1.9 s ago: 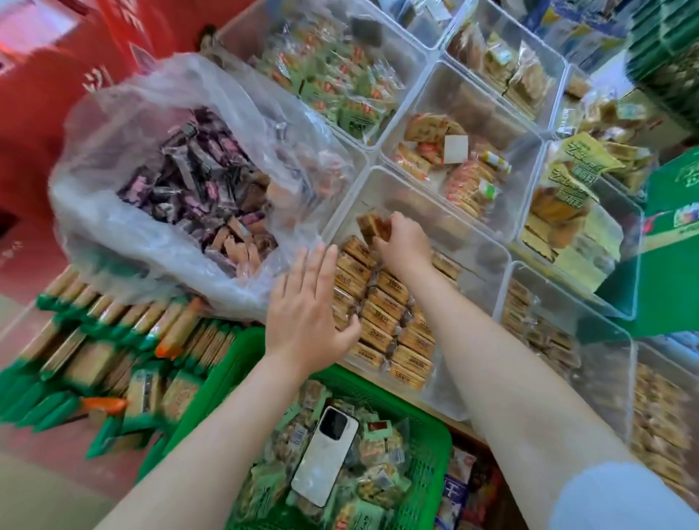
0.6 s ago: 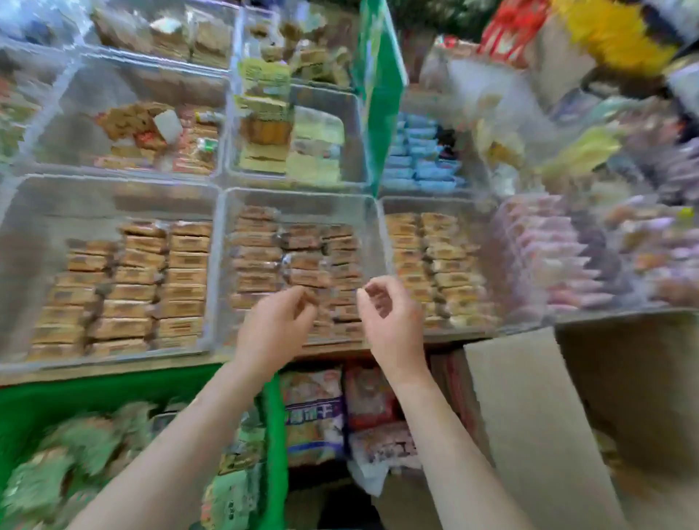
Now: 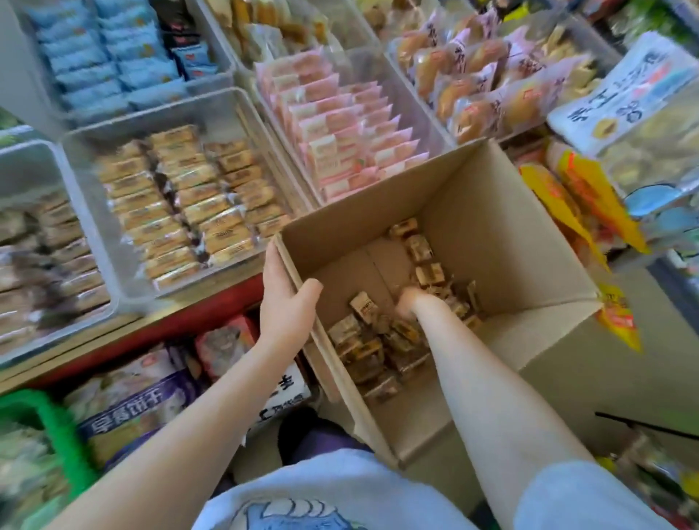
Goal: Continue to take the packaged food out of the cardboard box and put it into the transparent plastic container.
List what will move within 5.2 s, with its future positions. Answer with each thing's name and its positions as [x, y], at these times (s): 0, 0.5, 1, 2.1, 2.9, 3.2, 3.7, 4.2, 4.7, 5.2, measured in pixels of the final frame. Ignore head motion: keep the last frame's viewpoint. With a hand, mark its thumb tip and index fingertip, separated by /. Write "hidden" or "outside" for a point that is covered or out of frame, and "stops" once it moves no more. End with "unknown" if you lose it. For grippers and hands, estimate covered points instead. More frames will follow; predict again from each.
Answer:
brown cardboard box: [431, 293] [437, 294] [431, 299] [431, 299] [431, 299] [431, 299] [417, 295] [415, 288] stops
wrapped golden biscuit packet: hidden [376, 299] [165, 270] outside outside stops
wrapped golden biscuit packet: hidden hidden hidden hidden hidden hidden hidden [384, 240] [71, 331] outside
left hand: [315, 280]/[280, 231] [318, 279]/[285, 231] [133, 265]/[146, 256] outside outside [228, 277]/[230, 258] [363, 252]/[353, 186] [373, 228]/[356, 184] [58, 330]/[53, 300] outside
right hand: [400, 302]/[401, 302] [380, 301]/[377, 302] [162, 235]/[147, 257] outside outside [324, 243]/[319, 268] [398, 318]/[399, 325] [390, 231]/[363, 245] [101, 315]/[98, 313] outside

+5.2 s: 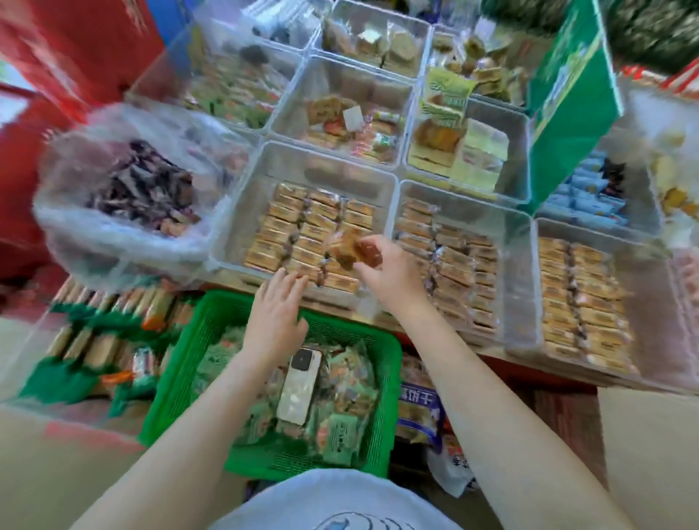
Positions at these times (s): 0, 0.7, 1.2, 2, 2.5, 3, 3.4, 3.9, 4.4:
brown cardboard box: [653, 459] [653, 459] [653, 459] outside outside [669, 451] stops
wrapped golden biscuit packet: [352, 250] [350, 268] hidden hidden hidden hidden hidden hidden hidden
wrapped golden biscuit packet: hidden hidden hidden [694, 433] outside outside [439, 287] [341, 239] [344, 257]
left hand: [304, 316]/[302, 274] [338, 303]/[334, 282] outside outside outside outside [435, 291]/[449, 295] [307, 282]/[308, 284] [306, 281]/[301, 287]
right hand: [358, 264]/[360, 246] [372, 282]/[371, 284] outside outside outside outside [450, 306]/[448, 271] [341, 242]/[344, 229] [348, 259]/[347, 256]

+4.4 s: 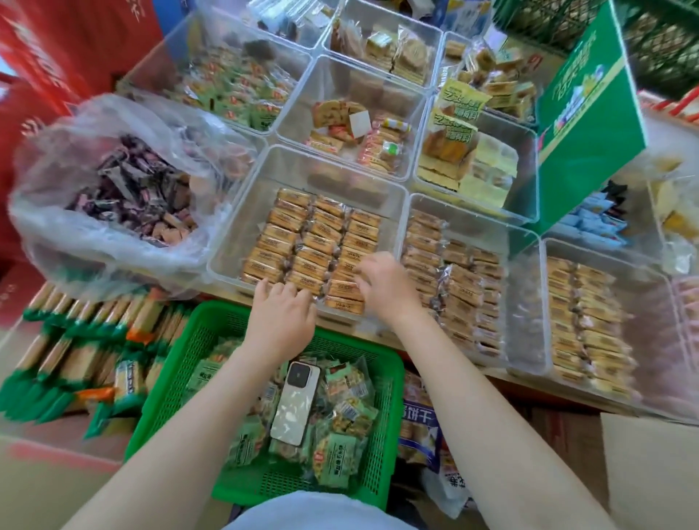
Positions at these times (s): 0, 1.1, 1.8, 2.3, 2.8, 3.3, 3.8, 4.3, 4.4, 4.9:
brown cardboard box: [655, 472] outside outside [673, 483] [673, 483] [673, 483] [673, 483] outside outside outside
wrapped golden biscuit packet: hidden [674, 477] [687, 466] [624, 387] [366, 261] [354, 271] hidden hidden hidden hidden
left hand: [312, 299]/[305, 304] outside outside [662, 396]/[669, 406] [315, 333]/[304, 298] [311, 335]/[301, 292] [550, 394]/[552, 395] outside outside outside
right hand: [357, 276]/[355, 273] outside outside outside/[682, 405] [374, 282]/[375, 272] [361, 281]/[357, 275] [652, 398]/[628, 411] outside [695, 522]/[692, 520] [638, 516]/[638, 520]

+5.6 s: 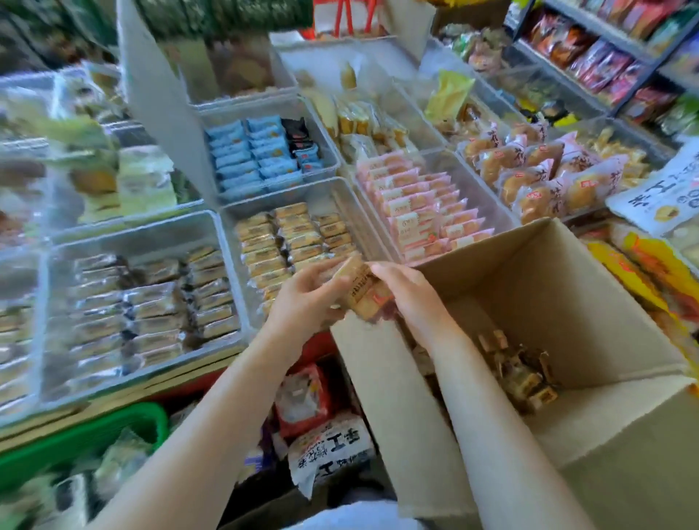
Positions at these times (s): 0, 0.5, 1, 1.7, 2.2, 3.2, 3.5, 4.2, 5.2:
brown cardboard box: [513, 361] [513, 361] [513, 361] [513, 361] [481, 377] [500, 362] [494, 359] stops
wrapped golden biscuit packet: [363, 288] outside outside outside hidden hidden hidden hidden hidden
wrapped golden biscuit packet: hidden hidden hidden hidden hidden [463, 301] [379, 281] outside outside
left hand: [356, 275]/[354, 262] outside outside [91, 354]/[105, 351] [468, 280]/[452, 239] [471, 288]/[466, 244] [382, 275]/[372, 259] outside [163, 325]/[169, 320]
right hand: [381, 266]/[365, 276] [2, 364]/[4, 343] [20, 340]/[9, 344] [163, 316]/[147, 319] [492, 319]/[489, 318] [470, 281]/[455, 293] [405, 261]/[395, 261] outside [241, 276]/[225, 274]

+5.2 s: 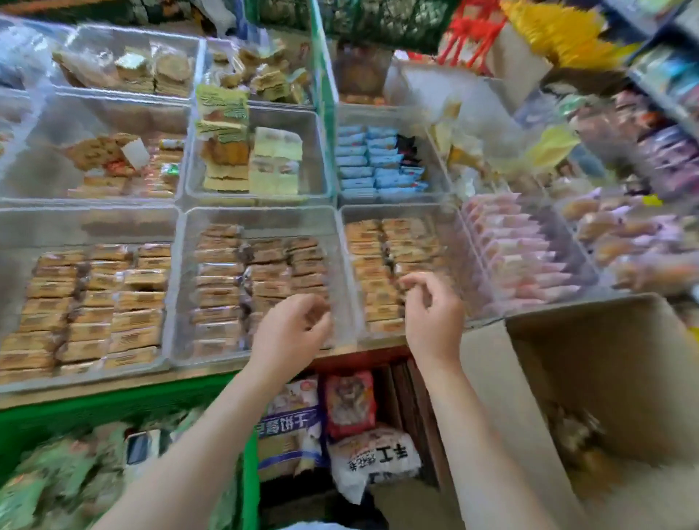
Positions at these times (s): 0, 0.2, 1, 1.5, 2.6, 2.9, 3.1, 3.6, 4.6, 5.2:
brown cardboard box: [595, 415] [595, 415] [562, 418] [544, 402] [544, 402] [544, 402] [544, 402] [538, 420] [529, 420] [554, 397]
wrapped brown biscuit packet: hidden hidden hidden [584, 329] [269, 271] [269, 273] [273, 270] hidden hidden hidden
wrapped brown biscuit packet: hidden hidden hidden hidden hidden hidden hidden hidden [579, 343] [363, 271]
left hand: [320, 314]/[322, 310] [489, 328]/[486, 320] [559, 352]/[572, 303] [502, 309]/[504, 302] [247, 310]/[233, 280] [247, 309]/[233, 279] [253, 311]/[236, 286] [566, 337]/[559, 298] [573, 354]/[575, 298] [344, 250]/[346, 270]
right hand: [407, 288]/[392, 282] [566, 332]/[556, 323] [493, 400]/[495, 406] [586, 316]/[555, 312] [273, 257]/[263, 253] [271, 261]/[269, 251] [306, 257]/[303, 248] [567, 371]/[579, 379] [566, 337]/[557, 337] [356, 281]/[353, 273]

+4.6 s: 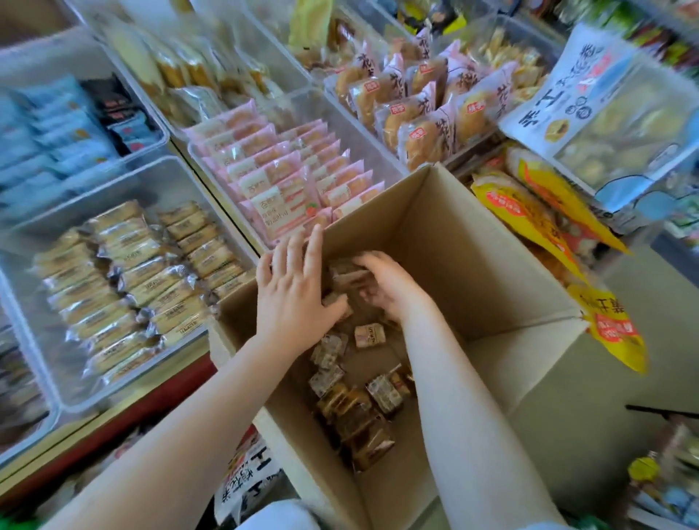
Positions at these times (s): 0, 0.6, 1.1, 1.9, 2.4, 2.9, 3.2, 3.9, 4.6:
brown cardboard box: [399, 339] [412, 305] [412, 305] [412, 305] [406, 315] [410, 319] [416, 329] [305, 339] [305, 339]
wrapped brown biscuit packet: [348, 273] outside outside hidden hidden hidden hidden outside outside
wrapped brown biscuit packet: [372, 448] [372, 448] [372, 448] [372, 448] [372, 448] [386, 442] [298, 361] outside outside
left hand: [345, 291]/[316, 224] outside outside [234, 372]/[189, 337] [271, 375]/[249, 322] [273, 367]/[240, 320] [256, 347]/[238, 327] outside outside
right hand: [356, 261]/[354, 262] outside outside [272, 316]/[253, 328] [354, 428]/[358, 393] [348, 462]/[346, 449] [289, 331]/[281, 367] outside outside

